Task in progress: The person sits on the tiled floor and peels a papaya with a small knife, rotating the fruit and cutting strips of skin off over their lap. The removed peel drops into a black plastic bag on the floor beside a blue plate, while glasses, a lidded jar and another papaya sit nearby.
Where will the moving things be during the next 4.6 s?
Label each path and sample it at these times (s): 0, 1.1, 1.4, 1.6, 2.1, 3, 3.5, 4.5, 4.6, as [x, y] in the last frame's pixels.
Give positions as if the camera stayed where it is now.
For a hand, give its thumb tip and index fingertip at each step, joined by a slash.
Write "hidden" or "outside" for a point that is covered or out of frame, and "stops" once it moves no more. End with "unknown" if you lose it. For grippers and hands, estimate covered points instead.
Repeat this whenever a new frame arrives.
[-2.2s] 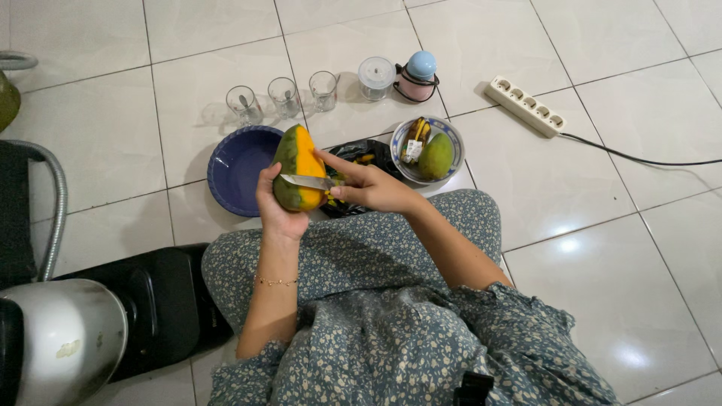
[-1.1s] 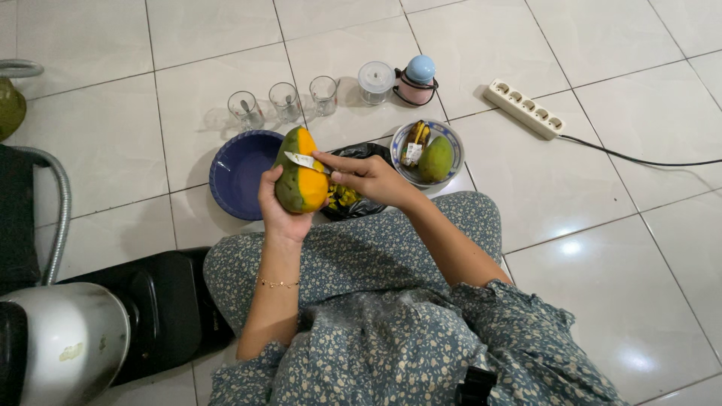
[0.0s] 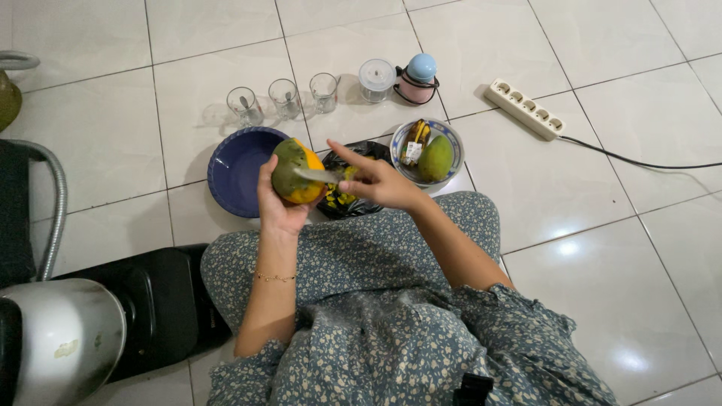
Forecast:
small knife: [333, 177] [319, 188] [318, 188] [316, 187] [314, 182] [354, 139] [340, 172] [323, 184] [324, 184]
left hand: [271, 159]/[293, 152] [271, 161]/[291, 153] [273, 162]/[294, 154] [274, 163]/[295, 154] [275, 164]/[294, 157] [272, 160]/[295, 153] [286, 161]/[303, 156] stops
right hand: [344, 190]/[335, 143] [326, 199]/[318, 148] [325, 199]/[309, 164] [322, 199]/[303, 174] [326, 192]/[306, 173] [354, 157]/[339, 136] [347, 185]/[339, 137] [330, 196]/[320, 140] [331, 196]/[321, 141]

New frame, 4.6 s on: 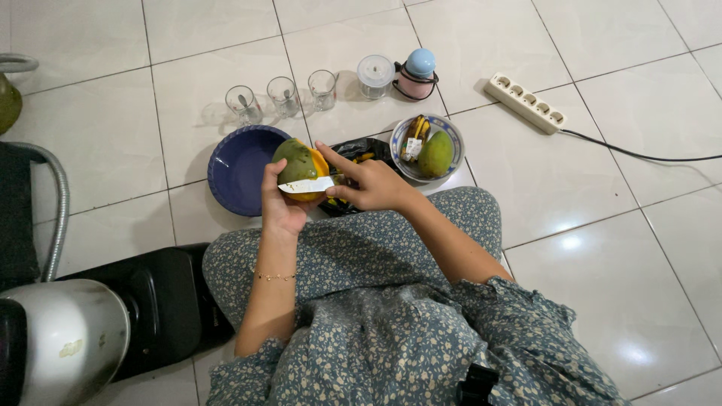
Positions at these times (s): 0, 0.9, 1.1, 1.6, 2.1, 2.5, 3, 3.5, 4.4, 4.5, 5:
small knife: [323, 183] [321, 182] [316, 183] [314, 175] [351, 140] [346, 136] [325, 186] [323, 187] [321, 181] [324, 181] [325, 176]
left hand: [279, 162]/[300, 153] [276, 167]/[293, 155] [277, 166]/[295, 153] [280, 165]/[294, 158] [278, 161]/[294, 156] [280, 160]/[289, 154] [286, 165]/[285, 145] [286, 167]/[281, 145] [290, 166]/[286, 140] [290, 169]/[282, 143] [289, 169]/[279, 143]
right hand: [330, 195]/[320, 140] [331, 195]/[315, 143] [325, 195]/[303, 153] [327, 186]/[310, 166] [358, 157]/[339, 139] [352, 153]/[341, 126] [333, 197]/[317, 147] [334, 197]/[319, 145] [333, 193]/[313, 153] [334, 191]/[312, 153] [337, 186]/[317, 162]

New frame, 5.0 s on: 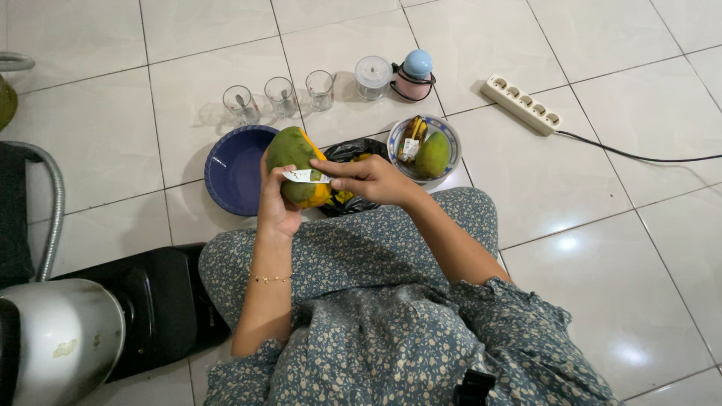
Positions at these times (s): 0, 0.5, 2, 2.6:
right hand: [336, 187]/[316, 163] [334, 181]/[319, 160] [335, 199]/[322, 144] [330, 200]/[318, 144]

